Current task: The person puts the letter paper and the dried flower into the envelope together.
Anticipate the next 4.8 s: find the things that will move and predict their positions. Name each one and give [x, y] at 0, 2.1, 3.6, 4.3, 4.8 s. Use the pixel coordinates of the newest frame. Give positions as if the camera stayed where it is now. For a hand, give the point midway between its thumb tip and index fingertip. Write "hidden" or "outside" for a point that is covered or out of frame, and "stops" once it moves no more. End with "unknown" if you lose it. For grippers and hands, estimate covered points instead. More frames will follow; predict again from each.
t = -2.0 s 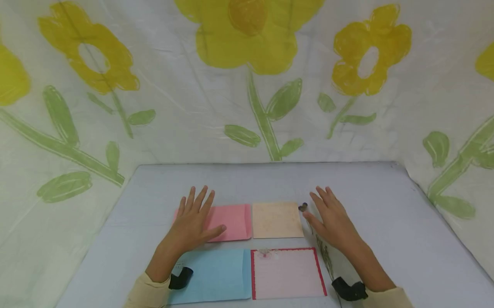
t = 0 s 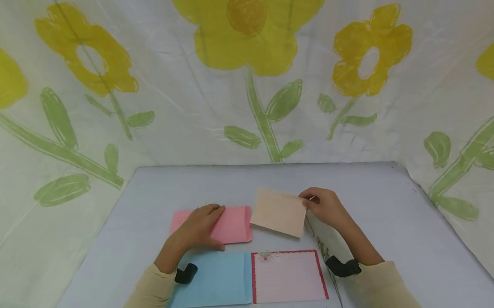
beige letter paper: [279, 213] [266, 224] [262, 225] [260, 226] [258, 226]
right hand: [297, 202] [280, 207] [276, 209] [272, 210] [270, 210]

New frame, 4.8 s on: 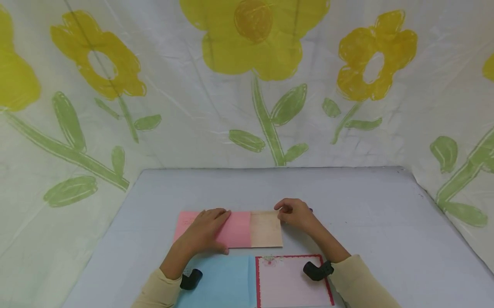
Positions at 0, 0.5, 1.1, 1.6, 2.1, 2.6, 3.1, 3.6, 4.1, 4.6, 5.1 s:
right hand: [274, 214] [272, 214] [270, 215] [268, 215] [266, 215] [264, 215] [263, 215] [262, 215] stops

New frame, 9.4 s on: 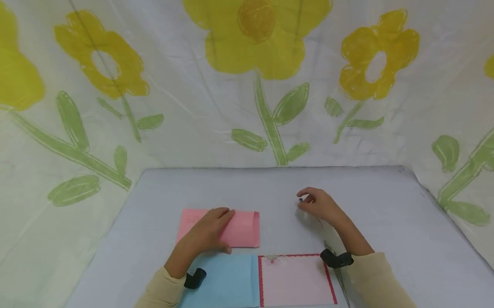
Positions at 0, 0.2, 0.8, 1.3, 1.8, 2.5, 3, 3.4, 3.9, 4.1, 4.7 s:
small dried flower with dark head: [301, 202] [294, 214] [281, 214] [273, 221] [263, 221] [254, 224] [252, 226] [269, 221] [267, 218] [263, 219] [255, 224]
right hand: [295, 202] [290, 203] [286, 206] [278, 212] [270, 215] [260, 219] [257, 222] [276, 216] [274, 216] [268, 218] [253, 219]

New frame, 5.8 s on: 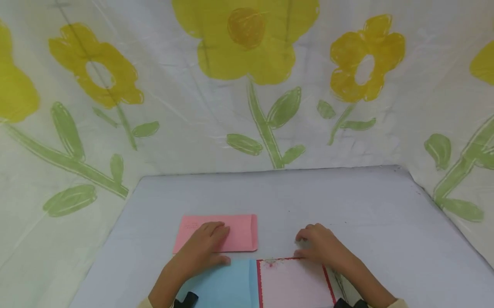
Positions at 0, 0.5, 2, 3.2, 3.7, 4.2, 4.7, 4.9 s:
red-bordered pink letter paper: [294, 284] [294, 284] [289, 288] [283, 286] [281, 286] [278, 287] stops
left hand: [226, 245] [231, 287] stops
right hand: [292, 250] [309, 274] [309, 274] [308, 266] [307, 264] [304, 266] stops

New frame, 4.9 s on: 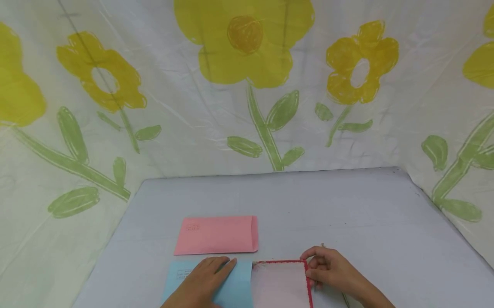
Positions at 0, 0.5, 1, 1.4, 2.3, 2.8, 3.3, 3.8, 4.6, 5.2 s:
red-bordered pink letter paper: [274, 287] [271, 286] [269, 287] [267, 287] [264, 287] [263, 287] [261, 287] stops
right hand: [301, 268] [297, 269] [295, 269] [292, 270] [284, 271] [280, 271] [275, 270] [270, 271] [265, 269] [262, 273]

